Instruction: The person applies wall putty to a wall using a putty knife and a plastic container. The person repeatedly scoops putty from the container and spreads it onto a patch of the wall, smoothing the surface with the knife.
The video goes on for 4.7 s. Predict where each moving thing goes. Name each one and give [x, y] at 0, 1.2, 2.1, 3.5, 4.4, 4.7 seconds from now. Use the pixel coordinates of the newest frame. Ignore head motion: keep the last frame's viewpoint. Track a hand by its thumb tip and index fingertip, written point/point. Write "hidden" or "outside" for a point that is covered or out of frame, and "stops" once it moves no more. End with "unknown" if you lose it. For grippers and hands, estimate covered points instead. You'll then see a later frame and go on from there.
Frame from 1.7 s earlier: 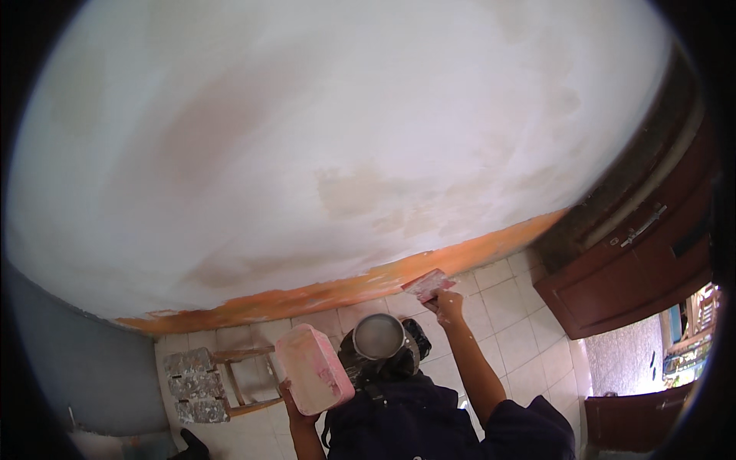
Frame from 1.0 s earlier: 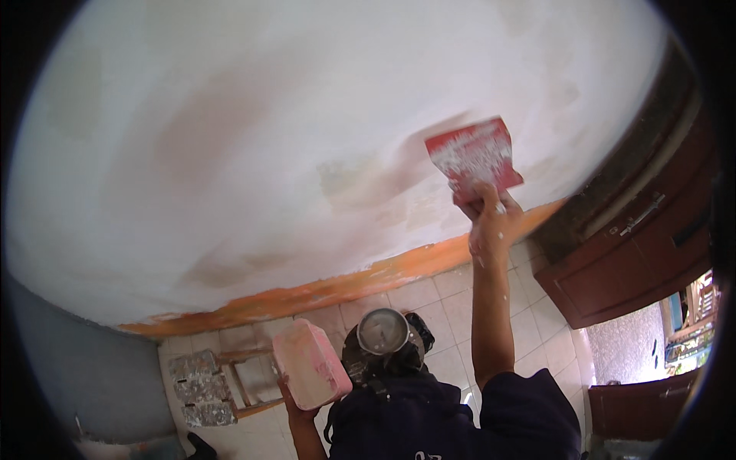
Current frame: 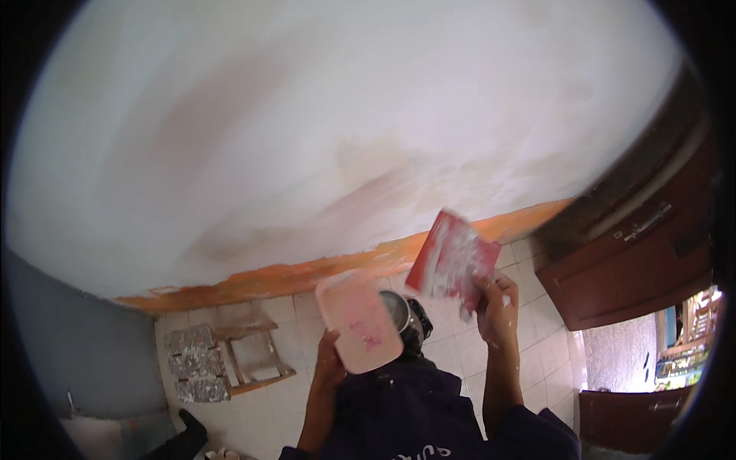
red putty knife: [453, 262] [446, 336] [449, 239] [462, 207] [474, 167] [453, 183]
pink plastic container: [358, 322] [409, 312] [364, 320] [326, 343] [324, 339] [323, 338]
left hand: [336, 332]/[350, 318] [394, 318]/[390, 300] [342, 328]/[350, 316] [302, 353]/[313, 342] unknown
right hand: [481, 273]/[471, 273] [458, 324]/[441, 309] [462, 249]/[459, 251] [463, 207]/[460, 209] [479, 172]/[475, 174] [459, 182]/[455, 186]

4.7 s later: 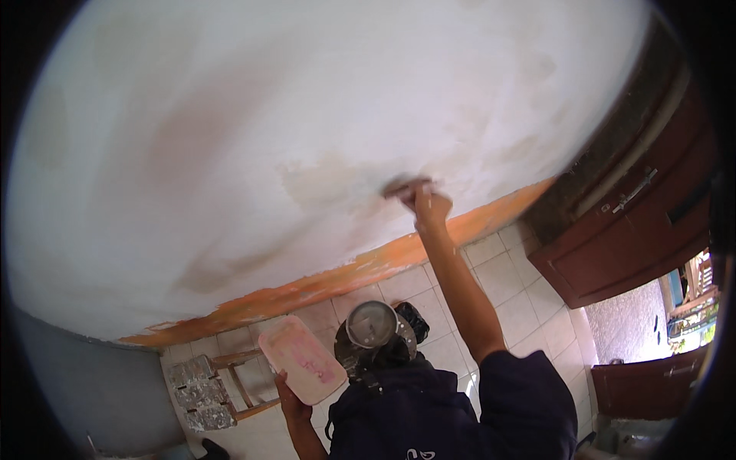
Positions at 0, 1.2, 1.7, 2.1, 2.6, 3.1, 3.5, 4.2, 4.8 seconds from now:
red putty knife: [412, 190] [369, 304] [355, 353] [373, 348] [362, 356] [394, 333] [415, 331] [435, 340] [432, 310]
pink plastic container: [302, 360] [354, 318] [358, 324] [359, 333] [363, 338] [361, 337] [376, 348] [371, 346] [343, 335]
left hand: [279, 372]/[291, 357] [351, 349]/[333, 316] [353, 357]/[333, 321] [349, 366]/[340, 324] [348, 372]/[348, 331] [343, 359]/[346, 325] [347, 355]/[360, 332] [340, 347]/[367, 335] [307, 342]/[336, 328]
right hand: [418, 188]/[415, 193] [396, 332]/[389, 317] [378, 367]/[377, 360] [393, 359]/[392, 351] [381, 368]/[380, 357] [411, 341]/[416, 340] [432, 326]/[436, 326] [453, 324]/[456, 324] [450, 309]/[440, 305]

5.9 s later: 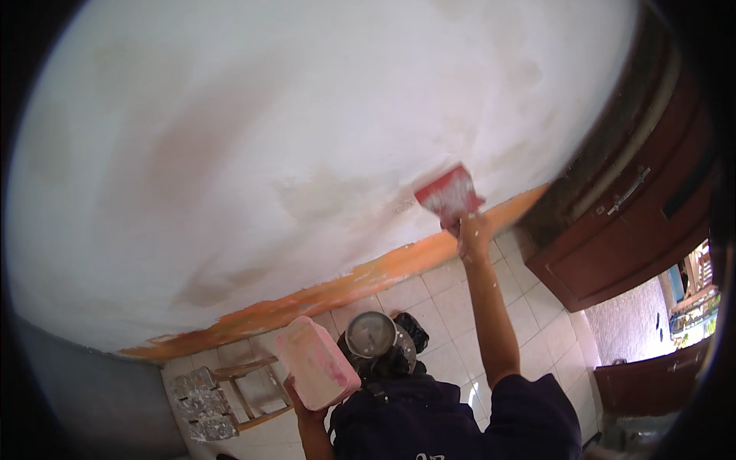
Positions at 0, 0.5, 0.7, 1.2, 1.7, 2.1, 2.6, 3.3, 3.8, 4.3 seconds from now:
red putty knife: [450, 197] [425, 168] [437, 193] [426, 176] [418, 183] [423, 226] [429, 216] [433, 222] [430, 188] [430, 173]
pink plastic container: [317, 365] [303, 377] [304, 373] [296, 379] [289, 383] [290, 379] [286, 376] [284, 373] [280, 379] [283, 381]
left hand: [285, 377]/[305, 358] [277, 394]/[291, 374] [275, 389]/[293, 370] [269, 398]/[286, 377] [265, 396]/[281, 376] [265, 396]/[281, 376] [260, 392]/[277, 373] [257, 390]/[273, 370] [256, 397]/[270, 376] [257, 398]/[273, 377]
right hand: [453, 214]/[451, 212] [436, 167]/[429, 172] [446, 204]/[443, 204] [434, 180]/[431, 185] [425, 185]/[421, 187] [428, 233]/[427, 232] [436, 225]/[435, 227] [436, 229]/[435, 230] [438, 204]/[435, 204] [446, 163]/[441, 167]

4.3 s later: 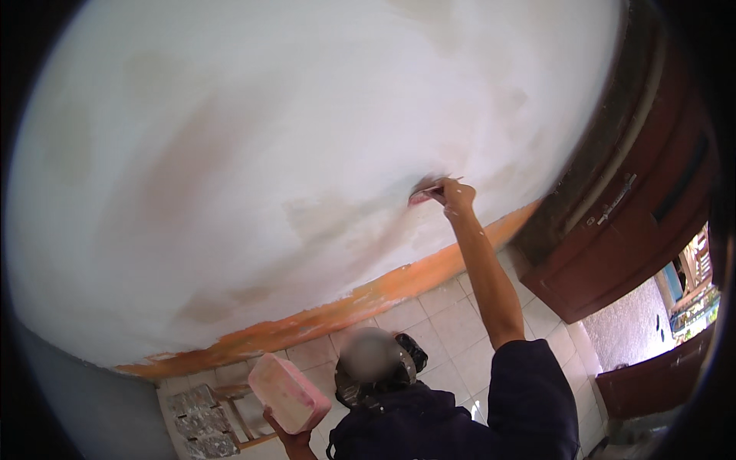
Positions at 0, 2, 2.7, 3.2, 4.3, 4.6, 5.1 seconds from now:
red putty knife: [428, 192] [422, 178] [427, 204] [414, 179] [409, 201] [435, 194] [419, 166]
pink plastic container: [289, 393] [284, 397] [280, 393] [277, 396] [273, 397] stops
right hand: [442, 181]/[438, 186] [435, 182]/[431, 185] [431, 220]/[429, 219] [430, 171]/[424, 176] [427, 197]/[425, 199] [443, 204]/[439, 208] [432, 170]/[426, 174]

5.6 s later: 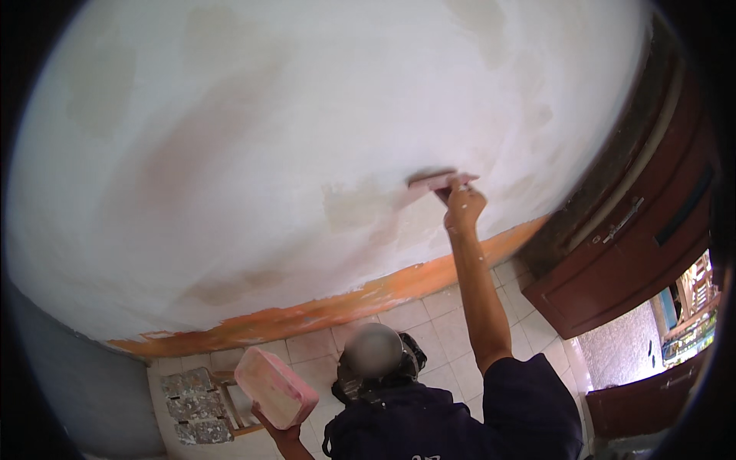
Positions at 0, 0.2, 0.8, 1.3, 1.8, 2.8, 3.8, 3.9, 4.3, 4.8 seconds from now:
red putty knife: [439, 183] [461, 169] [462, 129] [423, 146] [430, 304] [448, 332] [471, 318] [471, 312] [443, 321] [451, 364]
pink plastic container: [276, 389] [277, 386] [272, 389] [274, 385] [324, 369] [391, 351] [400, 345] [406, 347] [413, 355] [416, 345]
left hand: [250, 405]/[264, 385] [250, 404]/[264, 384] [252, 410]/[258, 389] [250, 402]/[264, 381] [295, 380]/[312, 365] [372, 363]/[384, 348] [390, 368]/[383, 339] [393, 367]/[386, 338] [403, 366]/[395, 341] [408, 357]/[397, 337]
right hand: [450, 181]/[444, 185] [468, 187]/[461, 189] [472, 143]/[463, 147] [448, 137]/[440, 147] [450, 317]/[442, 312] [465, 340]/[458, 332] [488, 328]/[491, 305] [489, 313]/[488, 288] [448, 321]/[452, 308] [454, 348]/[444, 343]

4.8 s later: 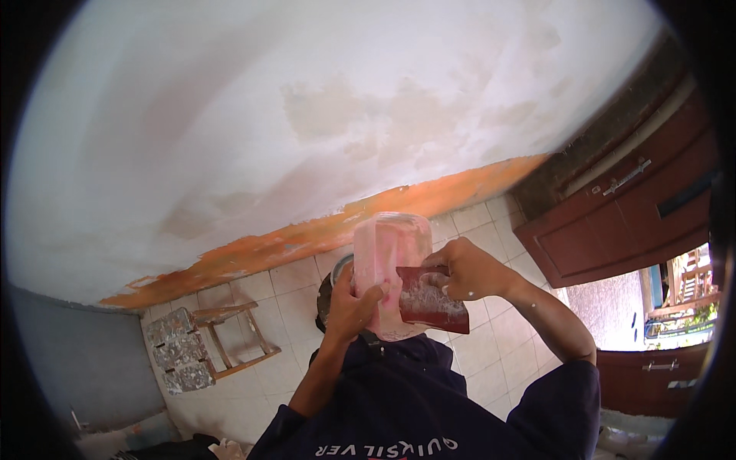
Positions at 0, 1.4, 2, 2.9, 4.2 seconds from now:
red putty knife: [431, 299] [429, 222] [422, 146] [426, 188] [429, 141]
pink plastic container: [392, 274] [321, 288] [293, 307] [286, 318] [277, 308]
left hand: [382, 287]/[371, 263] [300, 298]/[308, 288] [276, 317]/[285, 307] [272, 328]/[277, 317] [263, 320]/[268, 309]
right hand: [436, 281]/[424, 273] [437, 237]/[437, 230] [422, 153]/[421, 152] [430, 187]/[430, 186] [432, 146]/[430, 147]

